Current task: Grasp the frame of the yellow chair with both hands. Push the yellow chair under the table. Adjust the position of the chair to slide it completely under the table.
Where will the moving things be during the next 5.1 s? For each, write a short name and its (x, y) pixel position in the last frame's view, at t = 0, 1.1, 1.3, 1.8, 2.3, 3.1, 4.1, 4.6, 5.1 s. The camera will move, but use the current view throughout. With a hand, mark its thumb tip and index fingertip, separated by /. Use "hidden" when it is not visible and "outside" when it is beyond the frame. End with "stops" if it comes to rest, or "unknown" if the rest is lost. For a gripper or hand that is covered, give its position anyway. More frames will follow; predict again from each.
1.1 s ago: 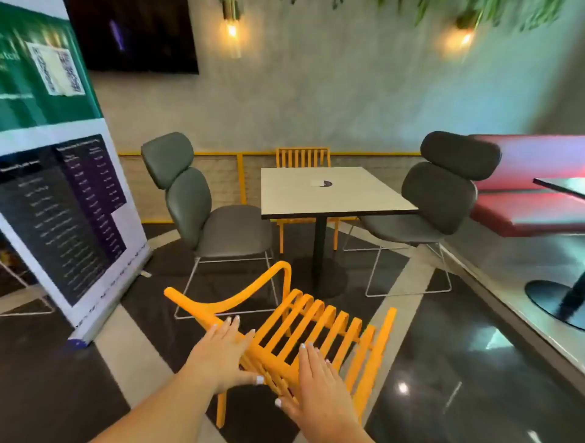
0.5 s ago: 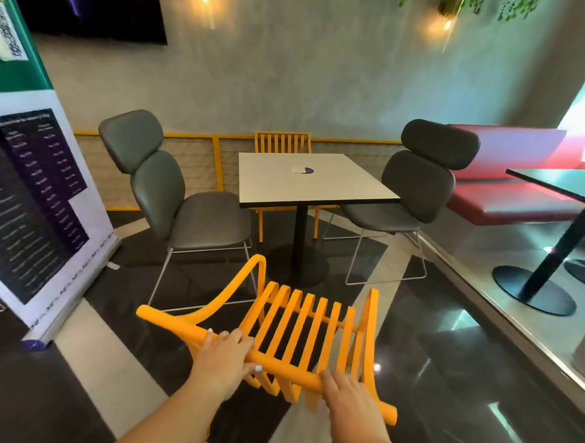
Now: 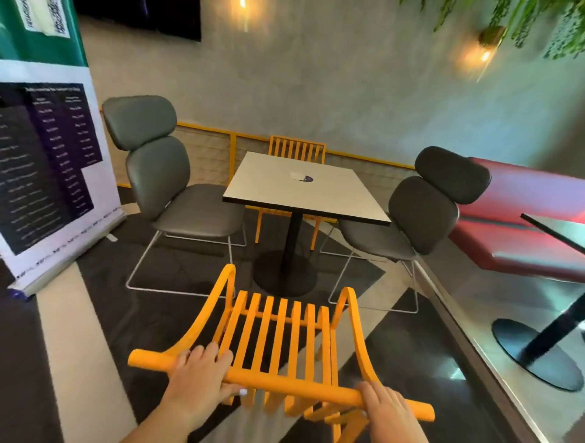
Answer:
yellow slatted armchair: (279, 352) (308, 263) (310, 251) (308, 232) (305, 224) (306, 223) (311, 225) stops
left hand: (246, 382)/(236, 357) (291, 270)/(285, 265) (294, 261)/(287, 255) (294, 238)/(288, 234) (292, 228)/(286, 225) (293, 226)/(287, 223) (290, 226)/(284, 224) stops
right hand: (353, 404)/(346, 373) (344, 283)/(346, 279) (343, 273)/(344, 269) (340, 250)/(340, 246) (336, 241)/(336, 238) (335, 236)/(337, 234) (347, 237)/(349, 235) (345, 236)/(346, 235) (341, 236)/(347, 236)

